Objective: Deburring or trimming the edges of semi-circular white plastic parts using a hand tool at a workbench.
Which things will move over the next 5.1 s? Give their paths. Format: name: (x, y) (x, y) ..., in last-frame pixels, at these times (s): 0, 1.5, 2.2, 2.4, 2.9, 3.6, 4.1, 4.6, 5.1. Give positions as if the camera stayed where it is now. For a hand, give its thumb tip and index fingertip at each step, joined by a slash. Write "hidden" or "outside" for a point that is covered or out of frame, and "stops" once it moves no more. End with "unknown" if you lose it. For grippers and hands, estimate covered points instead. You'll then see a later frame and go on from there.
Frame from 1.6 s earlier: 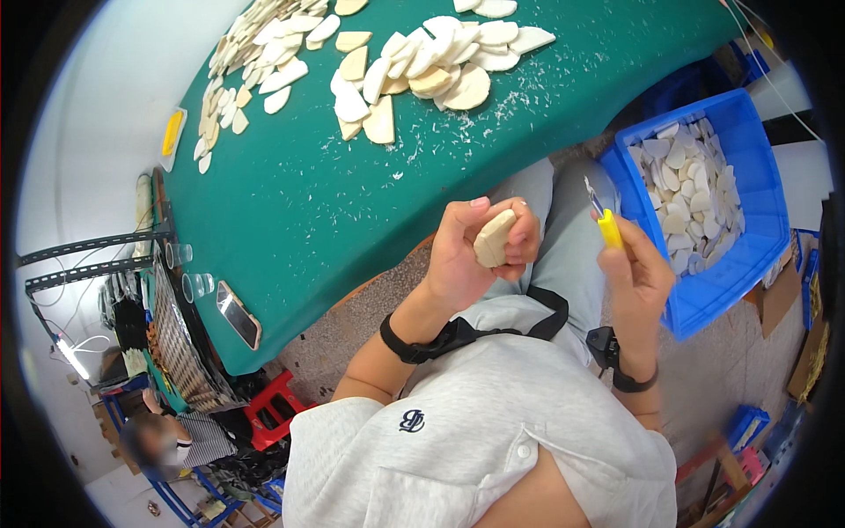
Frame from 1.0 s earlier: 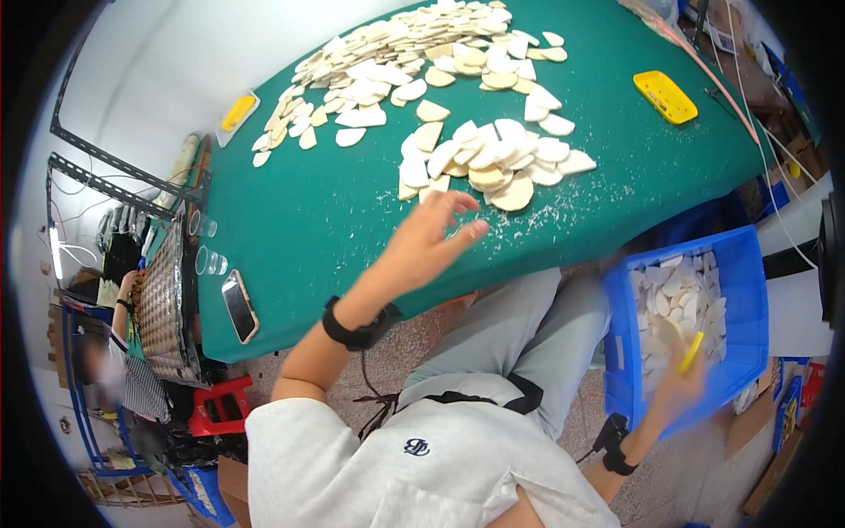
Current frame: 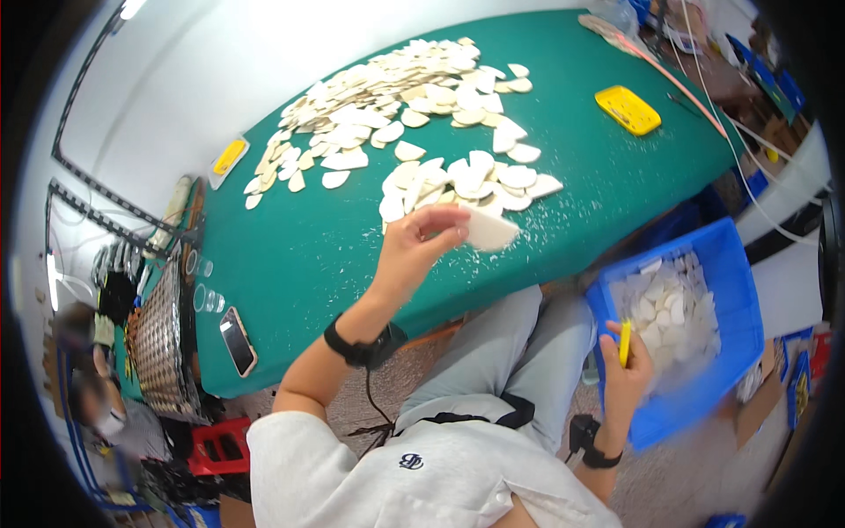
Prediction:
yellow-handled deburring tool: (625, 342) (536, 352) (545, 342) (534, 352) (530, 350) (530, 348) (529, 355) (556, 349) (675, 357)
white semicircular plastic part: (488, 230) (496, 331) (492, 333) (493, 333) (486, 338) (488, 335) (490, 332) (586, 342) (648, 344)
left hand: (469, 235)/(468, 216) (521, 341)/(516, 320) (521, 341)/(508, 328) (520, 342)/(507, 327) (516, 339)/(498, 337) (517, 338)/(500, 332) (520, 340)/(502, 333) (518, 335)/(515, 350) (503, 290)/(500, 269)
right hand: (604, 338)/(613, 326) (535, 368)/(542, 338) (540, 357)/(551, 328) (531, 368)/(538, 339) (530, 367)/(537, 339) (530, 365)/(539, 338) (527, 371)/(535, 344) (537, 358)/(551, 329) (652, 351)/(666, 343)

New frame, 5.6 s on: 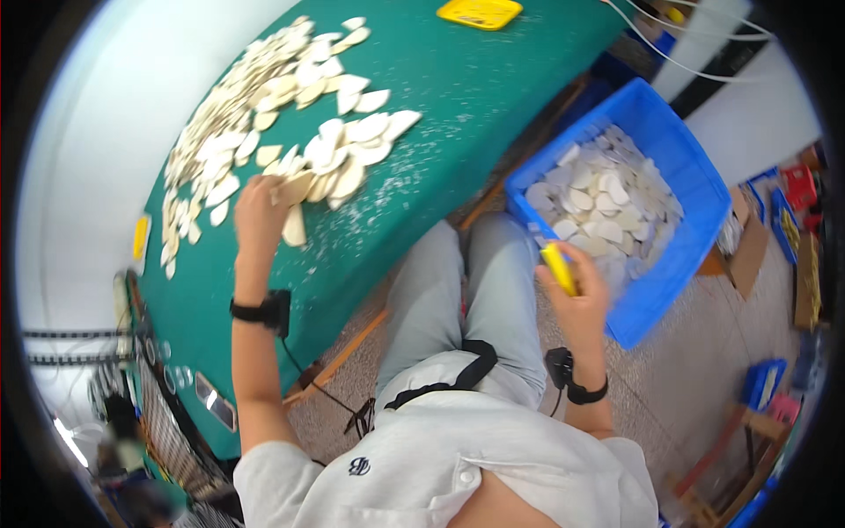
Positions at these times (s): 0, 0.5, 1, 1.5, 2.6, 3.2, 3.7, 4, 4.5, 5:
yellow-handled deburring tool: (557, 267) (498, 276) (494, 274) (456, 295) (450, 306) stops
cream semicircular plastic part: (293, 189) (446, 282) (443, 284) (412, 292) (403, 300) (403, 303) (404, 305) (401, 300) (402, 300) (400, 284)
left hand: (288, 189)/(286, 187) (427, 277)/(431, 270) (447, 298)/(444, 268) (431, 303)/(426, 280) (428, 293)/(418, 296) (429, 294)/(417, 299) (434, 295)/(410, 296) (429, 295)/(413, 293) (426, 289)/(412, 297) (389, 282)/(405, 300)
right hand: (543, 270)/(557, 245) (470, 286)/(471, 272) (460, 284)/(470, 280) (457, 306)/(458, 274) (455, 321)/(453, 290) (452, 317)/(453, 285) (455, 321)/(452, 291) (454, 322)/(452, 292) (454, 318)/(454, 290) (458, 314)/(457, 286)

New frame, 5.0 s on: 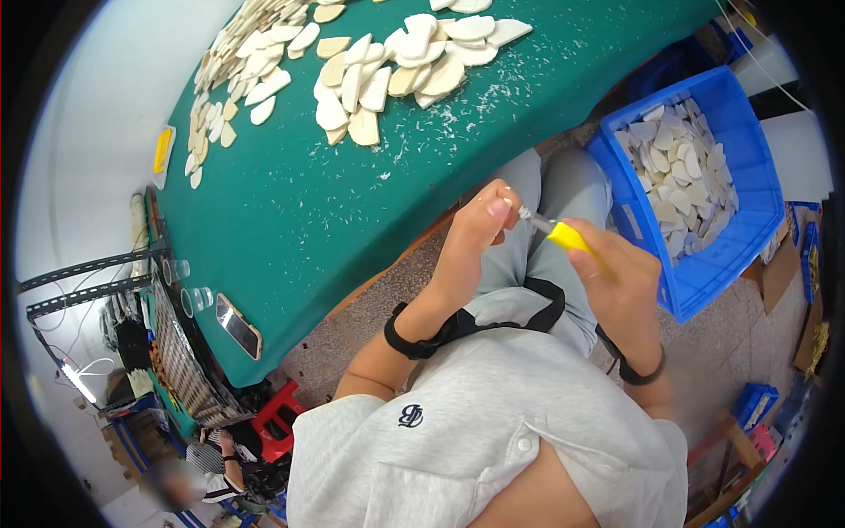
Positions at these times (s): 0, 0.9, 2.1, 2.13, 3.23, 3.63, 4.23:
yellow-handled deburring tool: (566, 236) (563, 230) (570, 253) (570, 253) (588, 238) (562, 247) (582, 222)
cream semicircular plastic part: (507, 205) (501, 233) (515, 241) (515, 241) (508, 224) (505, 218) hidden
left hand: (499, 200)/(507, 225) (537, 229)/(510, 233) (550, 253)/(531, 227) (550, 252)/(531, 227) (510, 209)/(505, 241) (513, 211)/(508, 233) (520, 212)/(525, 231)
right hand: (571, 251)/(576, 219) (563, 256)/(567, 223) (571, 272)/(576, 234) (570, 273)/(575, 234) (591, 253)/(592, 223) (567, 264)/(571, 232) (570, 243)/(579, 208)

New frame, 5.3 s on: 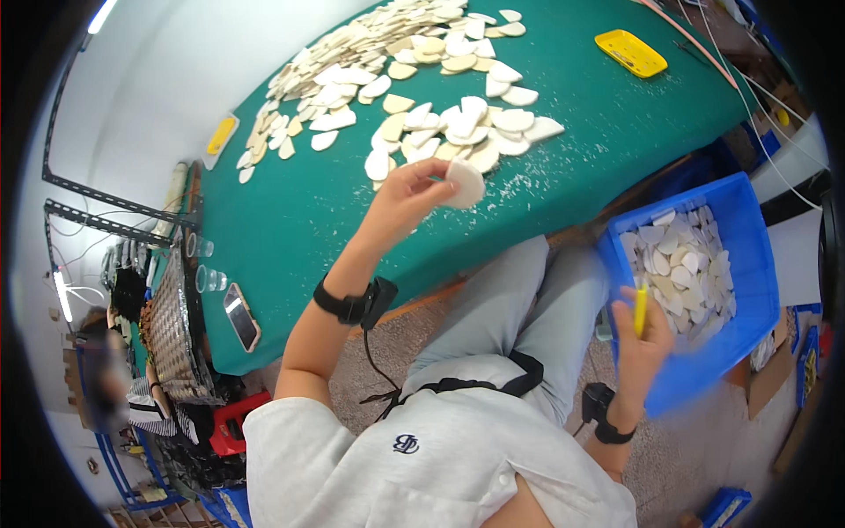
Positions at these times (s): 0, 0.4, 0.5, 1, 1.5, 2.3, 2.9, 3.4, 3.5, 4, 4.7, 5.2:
yellow-handled deburring tool: (640, 309) (586, 304) (581, 298) (579, 298) (547, 312) (542, 313) (537, 316) (540, 317) (540, 317) (542, 316) (542, 313) (535, 317)
white semicircular plastic part: (462, 183) (531, 283) (533, 290) (488, 277) (488, 282) (484, 290) (484, 287) (486, 288) (486, 289) stops
left hand: (449, 182)/(455, 177) (522, 291)/(541, 263) (541, 312)/(557, 266) (528, 293)/(533, 271) (528, 298)/(518, 285) (525, 297)/(508, 289) (521, 297)/(509, 292) (525, 294)/(508, 289) (525, 295)/(507, 289) (526, 298)/(507, 293) stops
right hand: (618, 304)/(631, 287) (558, 313)/(579, 286) (557, 306)/(569, 287) (570, 311)/(577, 290) (546, 330)/(554, 296) (540, 333)/(550, 300) (535, 335)/(545, 303) (539, 332)/(549, 301) (540, 335)/(548, 304) (539, 332)/(552, 303) (536, 332)/(546, 305) (534, 335)/(544, 307)

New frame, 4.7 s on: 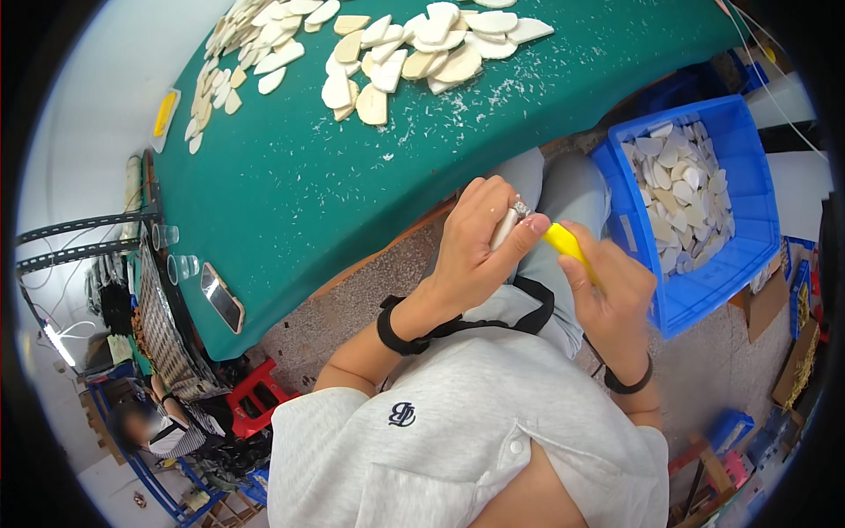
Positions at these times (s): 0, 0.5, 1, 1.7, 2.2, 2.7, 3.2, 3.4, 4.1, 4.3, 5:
yellow-handled deburring tool: (562, 240) (554, 245) (556, 250) (610, 230) (618, 263) (686, 285) (634, 248) (631, 225) (683, 185) (724, 184) (745, 191)
white semicircular plastic part: (504, 228) (503, 230) (504, 226) (494, 234) (497, 249) (659, 262) hidden hidden hidden hidden hidden
left hand: (539, 222)/(515, 223) (538, 225)/(512, 223) (537, 227)/(515, 223) (495, 209)/(503, 239) (477, 184)/(508, 259) (532, 246)/(539, 210) (393, 196)/(358, 164) (394, 194)/(353, 163) (400, 218)/(364, 186) (384, 202)/(359, 184) (375, 196)/(361, 185)
right hand: (557, 263)/(567, 231) (555, 267)/(564, 233) (553, 271)/(560, 233) (599, 248)/(611, 218) (584, 275)/(602, 236) (662, 275)/(671, 268) (625, 253)/(634, 242) (618, 232)/(625, 221) (677, 194)/(672, 182) (722, 194)/(714, 178) (744, 208)/(736, 178)

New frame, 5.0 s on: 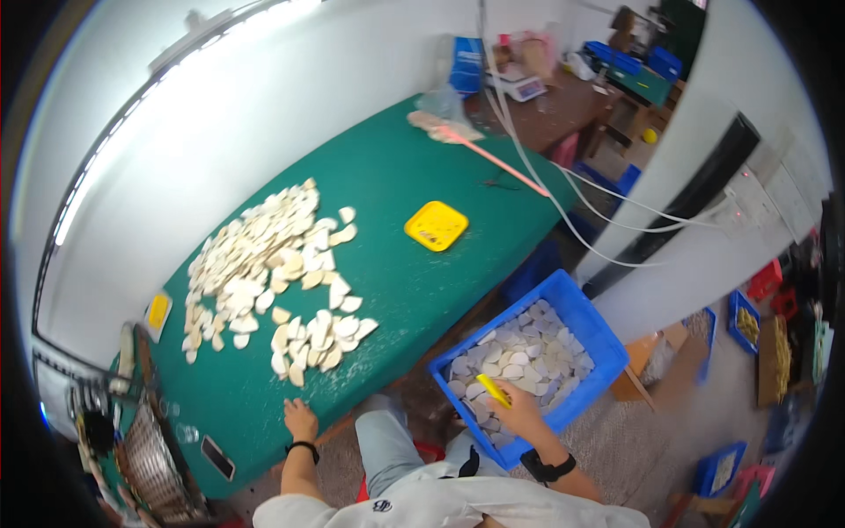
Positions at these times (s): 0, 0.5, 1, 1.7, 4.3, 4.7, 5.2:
yellow-handled deburring tool: (492, 389) (399, 361) (334, 361) hidden hidden hidden hidden
red plastic stool: (420, 458) (420, 458) (420, 458) outside hidden hidden hidden
left hand: (307, 408)/(299, 401) (324, 399)/(310, 393) (314, 399)/(305, 395) (408, 497)/(416, 499) unknown
right hand: (485, 402)/(489, 382) (404, 376)/(400, 359) (346, 363)/(332, 357) (307, 400)/(296, 402) outside unknown

